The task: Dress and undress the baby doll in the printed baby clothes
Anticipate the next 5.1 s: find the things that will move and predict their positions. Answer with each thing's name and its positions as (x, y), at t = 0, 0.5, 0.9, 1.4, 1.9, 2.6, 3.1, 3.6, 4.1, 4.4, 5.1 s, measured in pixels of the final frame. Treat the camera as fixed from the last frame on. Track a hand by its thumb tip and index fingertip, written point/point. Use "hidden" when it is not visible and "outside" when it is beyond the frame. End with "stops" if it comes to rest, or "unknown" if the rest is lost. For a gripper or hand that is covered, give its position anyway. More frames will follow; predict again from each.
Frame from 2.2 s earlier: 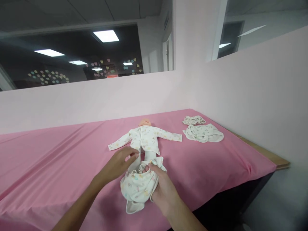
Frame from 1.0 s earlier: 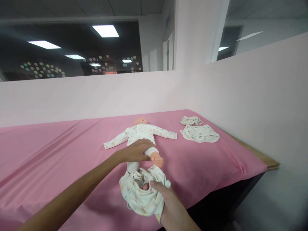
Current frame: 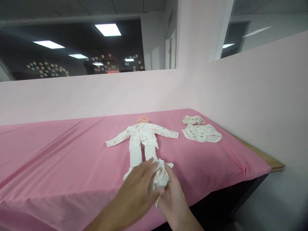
printed white baby pants: (158, 176) (156, 172) (152, 176) (151, 175) (148, 170) (141, 171) (142, 173) (145, 170) (147, 172) (145, 172) (146, 164)
left hand: (156, 179)/(158, 160) (149, 178)/(154, 180) (148, 168)/(152, 173) (146, 164)/(149, 167) (148, 176)/(149, 165) (135, 170)/(136, 166) (141, 182)/(135, 160) (131, 177)/(133, 157) (133, 159)/(130, 166) (132, 154)/(129, 161) (127, 155)/(121, 161)
right hand: (164, 161)/(154, 160) (161, 165)/(158, 163) (157, 171)/(161, 173) (158, 180)/(153, 172) (159, 167)/(157, 166) (143, 171)/(141, 169) (147, 175)/(147, 168) (148, 166)/(147, 160) (159, 165)/(154, 162) (157, 165)/(156, 162) (156, 143)/(158, 146)

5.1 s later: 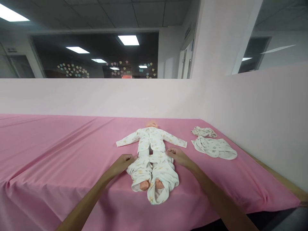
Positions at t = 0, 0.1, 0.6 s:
left hand: (138, 159)/(130, 165) (139, 158)/(132, 163) (142, 140)/(142, 143)
right hand: (166, 152)/(167, 155) (166, 149)/(167, 153) (161, 146)/(159, 145)

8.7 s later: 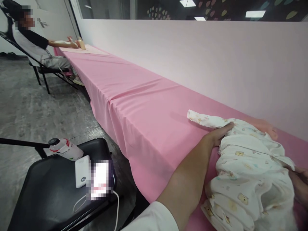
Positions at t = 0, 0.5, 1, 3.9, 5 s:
printed white baby pants: hidden (243, 194) (246, 198) (236, 190) (242, 195)
baby doll in printed shirt: hidden (246, 144) (246, 144) (265, 147) (260, 146)

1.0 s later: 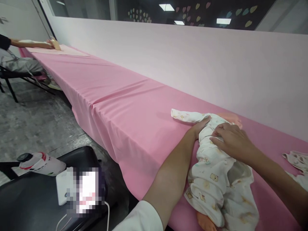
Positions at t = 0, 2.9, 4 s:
printed white baby pants: (221, 180) (214, 175) (220, 178)
baby doll in printed shirt: (219, 133) (233, 134) (230, 134)
right hand: (213, 137)/(215, 139) (252, 155)/(245, 153) (259, 141)/(252, 143)

